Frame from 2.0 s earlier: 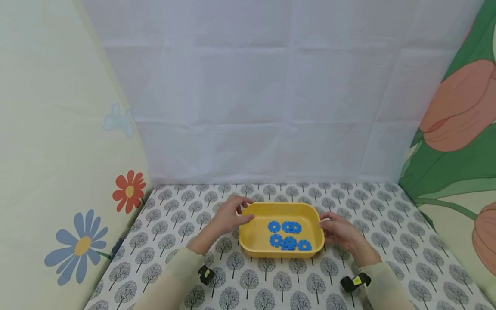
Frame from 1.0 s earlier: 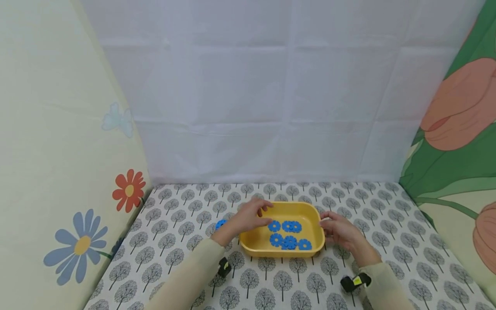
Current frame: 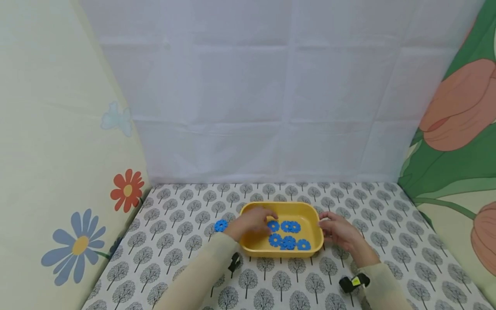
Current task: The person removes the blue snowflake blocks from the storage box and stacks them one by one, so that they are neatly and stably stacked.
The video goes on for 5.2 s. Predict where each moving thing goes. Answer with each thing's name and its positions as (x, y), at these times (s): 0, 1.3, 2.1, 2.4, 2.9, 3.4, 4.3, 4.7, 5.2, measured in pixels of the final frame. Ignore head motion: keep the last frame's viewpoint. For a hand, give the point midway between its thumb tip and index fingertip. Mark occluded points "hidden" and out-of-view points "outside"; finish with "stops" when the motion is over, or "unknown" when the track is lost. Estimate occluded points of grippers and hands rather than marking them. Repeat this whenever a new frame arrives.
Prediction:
blue snowflake block: (274, 226) (274, 227) (276, 224) (273, 220) (264, 216) (250, 213) (228, 215) (224, 218) (221, 222)
left hand: (259, 225) (259, 228) (261, 226) (260, 221) (250, 216) (236, 214) (215, 214) (211, 216) (208, 220)

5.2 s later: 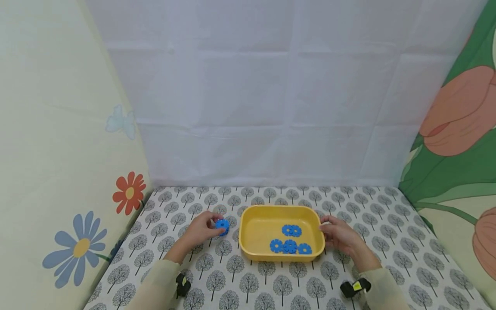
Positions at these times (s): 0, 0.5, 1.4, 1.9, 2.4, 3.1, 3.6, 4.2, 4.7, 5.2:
left hand: (209, 223) (209, 224) (209, 226) (210, 222) (226, 211) (251, 216) (264, 224) (274, 236) (275, 244) (276, 246)

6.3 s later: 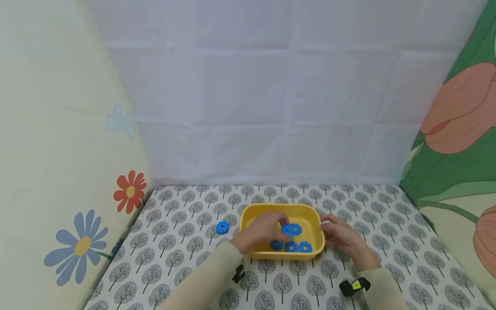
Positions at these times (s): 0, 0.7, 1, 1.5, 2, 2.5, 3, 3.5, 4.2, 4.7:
blue snowflake block: (288, 230) (270, 220) (262, 219) (245, 217) (233, 215) (225, 218) (223, 222) stops
left hand: (273, 232) (256, 221) (248, 220) (231, 217) (219, 215) (212, 216) (210, 221) (209, 224) (209, 224) (213, 217)

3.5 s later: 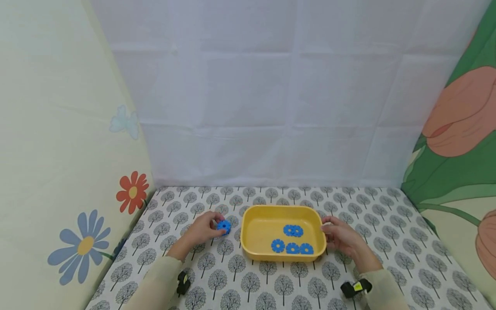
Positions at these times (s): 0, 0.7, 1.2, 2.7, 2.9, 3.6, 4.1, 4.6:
left hand: (210, 225) (211, 225) (214, 218) (263, 233) (264, 239) (264, 246) stops

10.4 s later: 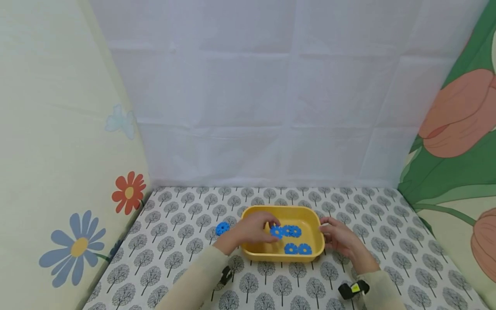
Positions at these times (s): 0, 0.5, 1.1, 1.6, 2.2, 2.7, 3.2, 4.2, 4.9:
blue snowflake block: (277, 232) (265, 225) (245, 217) (228, 218) (224, 222) (223, 224) (222, 225) (223, 226) (222, 231)
left hand: (263, 232) (252, 225) (232, 216) (216, 216) (212, 221) (211, 223) (211, 225) (211, 223) (233, 211)

